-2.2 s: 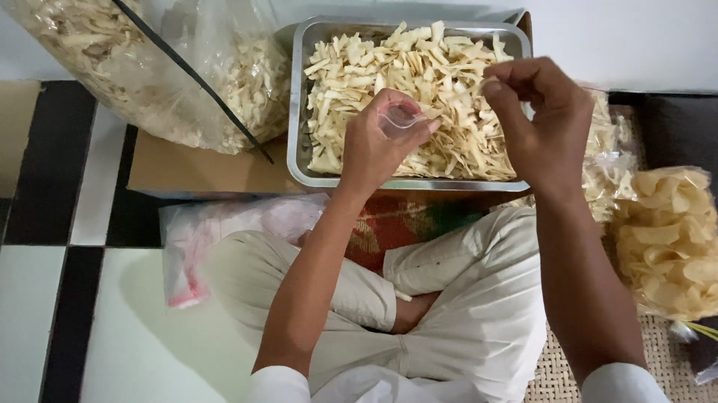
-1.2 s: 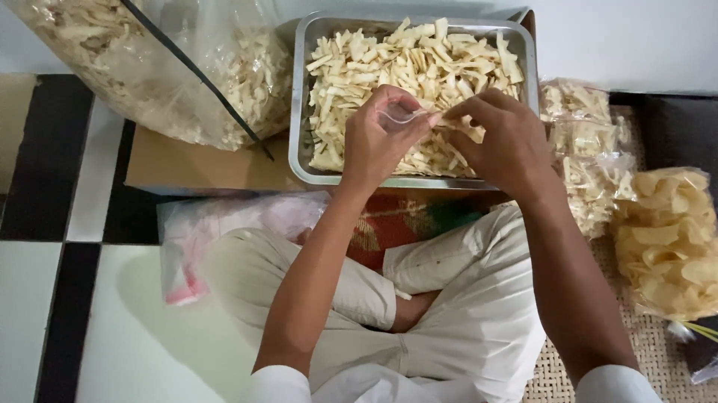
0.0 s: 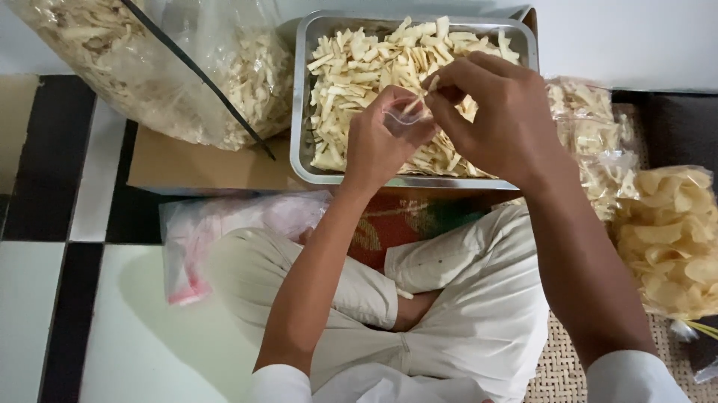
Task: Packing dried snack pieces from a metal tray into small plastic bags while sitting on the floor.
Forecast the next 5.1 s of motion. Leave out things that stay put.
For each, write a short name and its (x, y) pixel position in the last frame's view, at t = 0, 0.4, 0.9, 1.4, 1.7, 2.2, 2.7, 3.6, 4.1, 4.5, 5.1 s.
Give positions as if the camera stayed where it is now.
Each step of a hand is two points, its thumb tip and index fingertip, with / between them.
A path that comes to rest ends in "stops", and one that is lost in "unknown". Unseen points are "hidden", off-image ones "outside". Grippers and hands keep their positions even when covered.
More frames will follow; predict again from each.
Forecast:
long dried snack strip: hidden hidden (460, 110) (464, 106) (472, 86) (424, 106) hidden hidden hidden hidden hidden
pale dried snack strip: hidden hidden hidden hidden hidden hidden hidden hidden hidden (436, 92) (416, 101)
right hand: (438, 104)/(434, 88) (432, 89)/(429, 72) (450, 121)/(458, 99) (466, 112)/(469, 102) (477, 99)/(479, 84) (440, 107)/(435, 81) (434, 111)/(422, 94) (453, 132)/(458, 120) (453, 130)/(459, 119) (450, 106)/(443, 88) (434, 105)/(415, 81)

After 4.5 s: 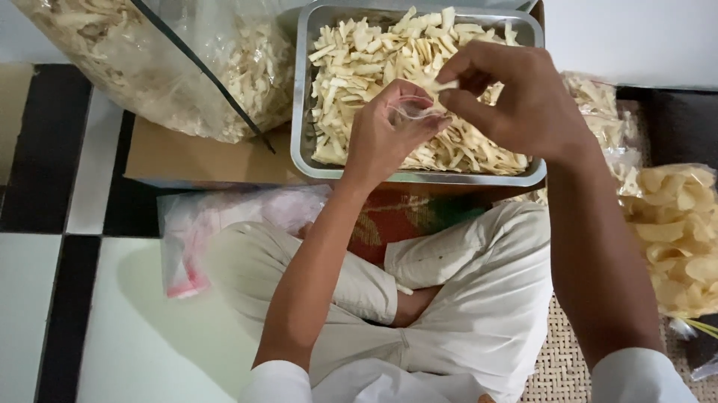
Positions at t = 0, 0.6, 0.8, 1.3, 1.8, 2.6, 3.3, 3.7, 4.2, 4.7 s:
small clear zip bag: (413, 110) (412, 111) (414, 109) (408, 107) (425, 98) (430, 97) (425, 104) (426, 109) stops
pale dried snack strip: (440, 86) (419, 94) (424, 97) hidden hidden hidden hidden hidden hidden hidden
left hand: (446, 125)/(427, 106) (443, 126)/(426, 101) (447, 122)/(425, 97) (442, 122)/(422, 97) (444, 137)/(429, 95) (439, 130)/(436, 97) (455, 145)/(437, 77) (450, 134)/(438, 99) (444, 130)/(429, 94) (446, 134)/(432, 100)
right hand: (453, 100)/(447, 81) (437, 99)/(419, 74) (445, 98)/(435, 76) (437, 102)/(427, 87) (450, 79)/(449, 70) (454, 80)/(459, 77) (441, 97)/(449, 98) (456, 73)/(455, 78) (471, 111)/(479, 105) (509, 62)/(510, 49)

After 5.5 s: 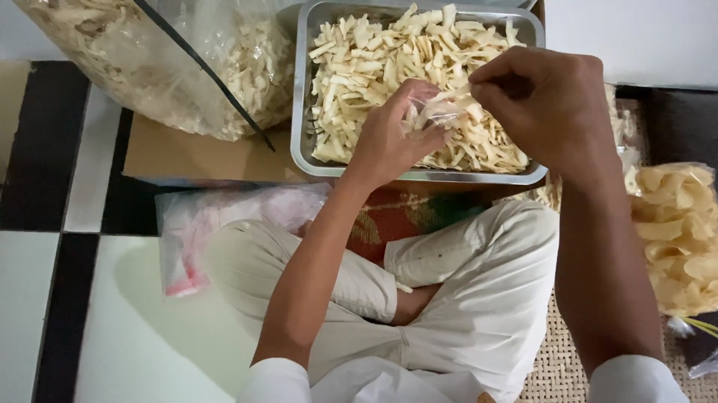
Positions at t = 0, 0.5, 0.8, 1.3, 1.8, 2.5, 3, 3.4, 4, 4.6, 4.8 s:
slender dried snack strip: (458, 93) (425, 114) (429, 115) hidden hidden hidden hidden hidden hidden hidden hidden
right hand: (481, 89)/(478, 74) (449, 102)/(434, 93) (451, 101)/(439, 93) (453, 115)/(435, 109) (455, 106)/(437, 100) (450, 115)/(439, 100) (463, 116)/(471, 93) (456, 117)/(473, 89) (482, 87)/(480, 69) (446, 90)/(436, 73) (441, 110)/(439, 102)

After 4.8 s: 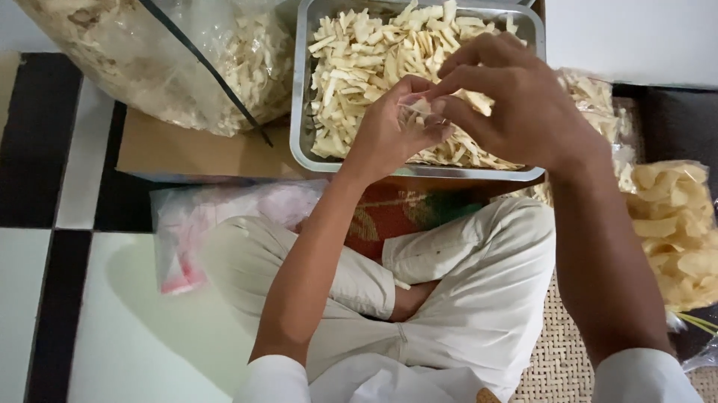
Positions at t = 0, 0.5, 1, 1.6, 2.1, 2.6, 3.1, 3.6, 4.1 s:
wide dried snack piece: hidden hidden hidden hidden hidden hidden (463, 77) (420, 97) (412, 107)
left hand: (448, 134)/(435, 93) (451, 136)/(437, 104) (450, 136)/(440, 99) (451, 142)/(440, 100) (447, 135)/(439, 104) (446, 137)/(438, 105) (445, 140)/(439, 107) (444, 135)/(422, 87) (439, 134)/(435, 89)
right hand: (442, 106)/(440, 98) (458, 105)/(459, 89) (443, 99)/(441, 92) (432, 104)/(436, 91) (470, 80)/(468, 70) (490, 98)/(486, 85) (480, 96)/(479, 36) (439, 103)/(434, 79) (431, 108)/(424, 86)

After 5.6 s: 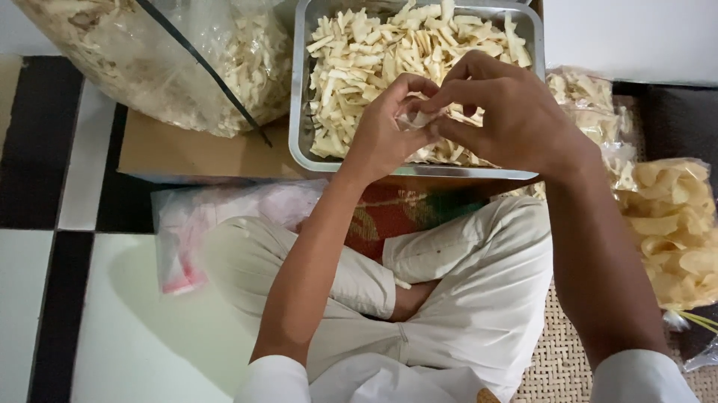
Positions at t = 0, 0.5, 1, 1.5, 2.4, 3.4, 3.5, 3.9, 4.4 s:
small clear zip bag: (417, 116) (425, 99) (425, 95) (423, 100) (424, 100) (422, 101) (423, 102) (428, 101) (435, 100)
left hand: (442, 136)/(436, 93) (440, 118)/(437, 88) (431, 101)/(427, 105) (435, 108)/(433, 107) (438, 117)/(438, 104) (439, 119)/(438, 102) (441, 119)/(439, 104) (434, 111)/(437, 95) (427, 107)/(417, 94)
right hand: (442, 131)/(429, 114) (459, 95)/(458, 85) (459, 97)/(460, 73) (450, 99)/(451, 95) (447, 99)/(449, 99) (441, 100)/(447, 97) (443, 101)/(447, 99) (453, 92)/(454, 89) (425, 142)/(437, 118)

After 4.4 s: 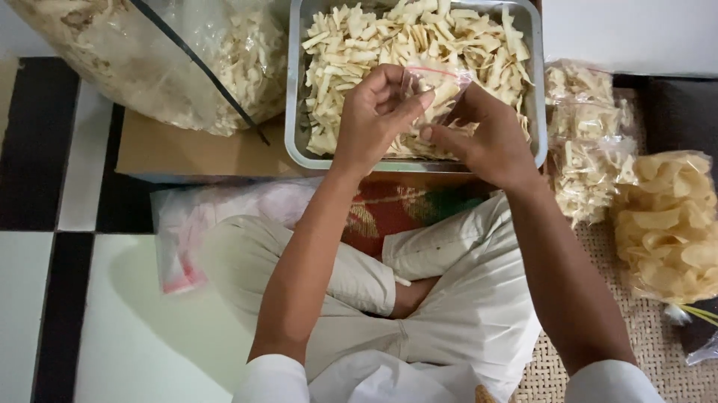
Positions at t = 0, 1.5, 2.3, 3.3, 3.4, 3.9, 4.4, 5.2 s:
small clear zip bag: (435, 95) (479, 159) (611, 156) (592, 158) stops
left hand: (426, 104)/(416, 90) (509, 153)/(505, 150) (416, 209)/(417, 201) (372, 187)/(370, 189) (357, 181)/(357, 186) (307, 174)/(312, 178) (286, 167)/(299, 173) (311, 170)/(321, 176)
right hand: (424, 139)/(437, 114) (496, 185)/(509, 169) (623, 164)/(630, 160) (540, 188)/(546, 194) (515, 199)/(519, 204) (357, 222)/(361, 213) (303, 214)/(309, 215) (352, 228)/(348, 212)

